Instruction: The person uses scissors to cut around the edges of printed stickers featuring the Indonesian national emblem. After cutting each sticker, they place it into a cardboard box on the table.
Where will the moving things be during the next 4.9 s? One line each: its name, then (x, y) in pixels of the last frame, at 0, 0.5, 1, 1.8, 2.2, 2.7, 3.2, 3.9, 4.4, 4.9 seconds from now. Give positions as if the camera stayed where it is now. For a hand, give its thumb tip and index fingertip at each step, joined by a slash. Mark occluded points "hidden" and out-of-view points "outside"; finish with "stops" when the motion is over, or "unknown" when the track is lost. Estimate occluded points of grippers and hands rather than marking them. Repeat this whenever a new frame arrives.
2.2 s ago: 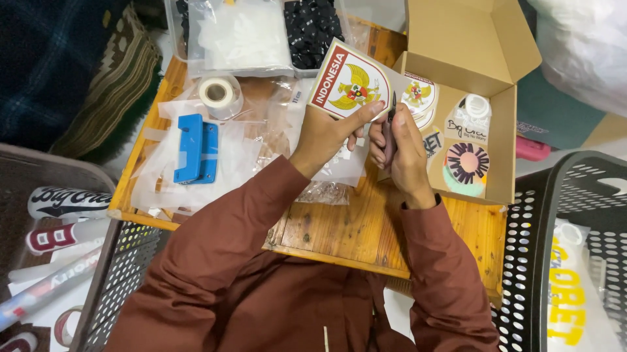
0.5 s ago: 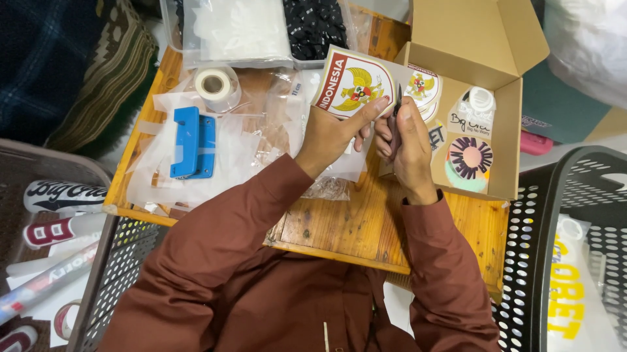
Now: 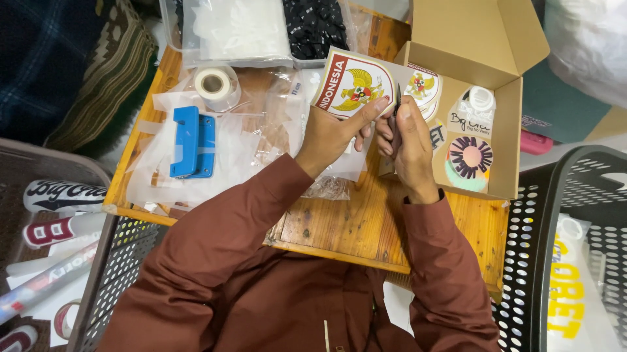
Indonesia emblem shield sticker: (357, 87) (357, 86) (358, 85) (362, 87) (361, 88) (355, 82) (355, 86) (360, 88) (359, 88) (343, 76)
left hand: (383, 105)/(377, 104) (382, 105)/(377, 104) (384, 108)/(379, 106) (388, 108)/(382, 107) (388, 110)/(381, 106) (381, 97)/(370, 101) (381, 103)/(371, 107) (385, 105)/(373, 110) (382, 108)/(373, 110) (370, 88)/(360, 92)
right hand: (405, 107)/(384, 113) (405, 107)/(385, 113) (407, 107)/(389, 112) (410, 108)/(395, 116) (411, 107)/(395, 116) (407, 107)/(391, 117) (405, 108)/(393, 116) (408, 107)/(387, 106) (408, 109)/(391, 111) (412, 109)/(398, 100)

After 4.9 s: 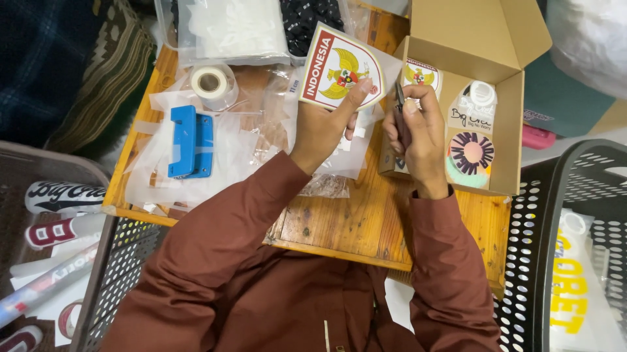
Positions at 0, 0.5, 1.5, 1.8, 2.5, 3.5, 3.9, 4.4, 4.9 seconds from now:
Indonesia emblem shield sticker: (341, 71) (347, 76) (363, 95) stops
left hand: (368, 84)/(359, 88) (375, 90)/(366, 94) (386, 115)/(378, 120) (386, 114)/(381, 124) (386, 110)/(379, 130) (388, 114)/(378, 136) (390, 116)/(381, 136) (379, 100)/(378, 103) (381, 103)/(382, 108)
right hand: (411, 104)/(397, 95) (410, 102)/(390, 98) (413, 103)/(394, 115) (413, 103)/(397, 115) (412, 104)/(394, 115) (411, 105)/(391, 117) stops

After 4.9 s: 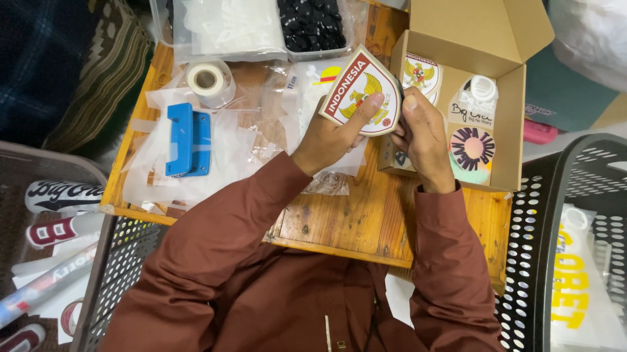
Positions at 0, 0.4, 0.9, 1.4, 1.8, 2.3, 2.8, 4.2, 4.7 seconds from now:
small snip scissors with black blades: (403, 115) (403, 116) (403, 116) (403, 116) (403, 117) (405, 117) (401, 118) (393, 123) (393, 123)
left hand: (380, 98)/(381, 103) (382, 104)/(383, 107) (379, 105)/(381, 101) (380, 107)/(382, 104) (382, 107)/(384, 99) (384, 111)/(386, 93) (387, 119)/(389, 94) (373, 90)/(376, 92) (373, 91)/(378, 88)

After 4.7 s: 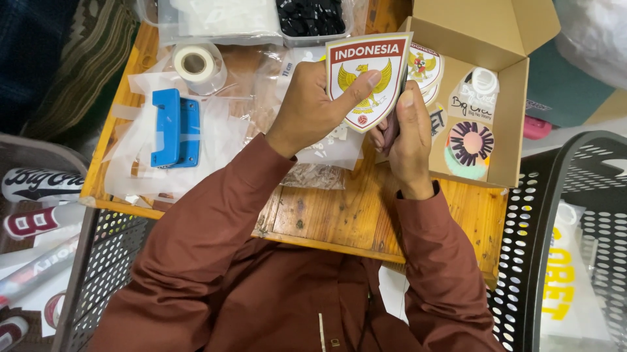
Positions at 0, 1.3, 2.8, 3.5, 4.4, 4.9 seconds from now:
Indonesia emblem shield sticker: (366, 80) (368, 85) (372, 93) (377, 98) (378, 102) (380, 106)
small snip scissors with black blades: (395, 115) (398, 117) (404, 116) (410, 111) (413, 103) (416, 100)
left hand: (376, 80)/(380, 77) (379, 87)/(381, 85) (390, 95)/(388, 76) (389, 102)/(391, 87) (392, 105)/(396, 93) (395, 105)/(398, 98)
right hand: (403, 95)/(385, 103) (407, 95)/(384, 100) (422, 93)/(386, 99) (426, 94)/(392, 96) (428, 96)/(394, 95) (430, 90)/(397, 86)

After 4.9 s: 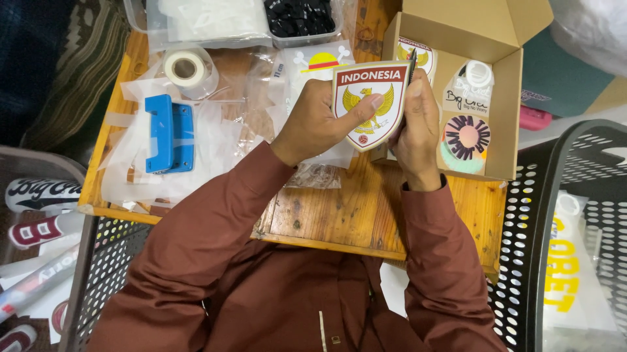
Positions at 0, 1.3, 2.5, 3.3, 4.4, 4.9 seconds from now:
Indonesia emblem shield sticker: (369, 104) (371, 106) (478, 60) (467, 58) (434, 62) (412, 72)
small snip scissors with black blades: (407, 96) (426, 87) (536, 76) (523, 70) (486, 61) (473, 71)
left hand: (383, 102)/(387, 95) (381, 104)/(390, 102) (368, 79)/(363, 79) outside/(370, 3) (140, 156)/(149, 143) (142, 135)/(146, 117)
right hand: (420, 85)/(388, 83) (449, 78)/(409, 79) (524, 64)/(501, 79) (510, 61)/(493, 84) (476, 60)/(459, 92) (453, 65)/(453, 70)

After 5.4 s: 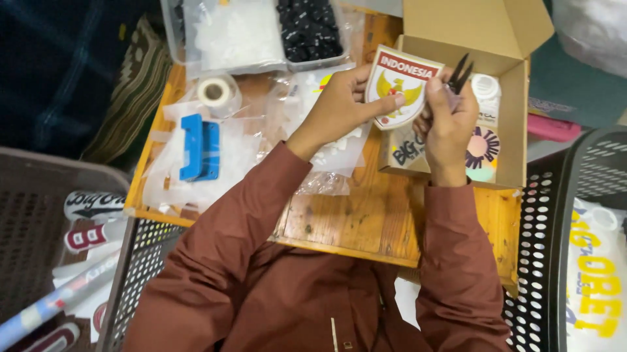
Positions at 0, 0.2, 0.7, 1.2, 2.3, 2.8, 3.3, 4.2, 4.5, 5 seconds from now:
Indonesia emblem shield sticker: (400, 86) (389, 95) (383, 68) (344, 52) (349, 58) stops
small snip scissors with black blades: (453, 88) (451, 89) (435, 89) (393, 109) (383, 116) stops
left hand: (403, 104)/(402, 81) (393, 105)/(391, 94) (403, 108)/(394, 91) (371, 74)/(363, 48) (371, 78)/(370, 66) (373, 80)/(370, 64) (373, 79)/(368, 60) (372, 80)/(370, 62) (373, 80)/(369, 60) (374, 81)/(367, 56)
right hand: (433, 82)/(431, 83) (424, 80)/(427, 81) (415, 79)/(417, 83) (404, 92)/(379, 95) (393, 100)/(373, 110) (394, 98)/(374, 109) (394, 99)/(375, 110) (392, 100)/(377, 112) stops

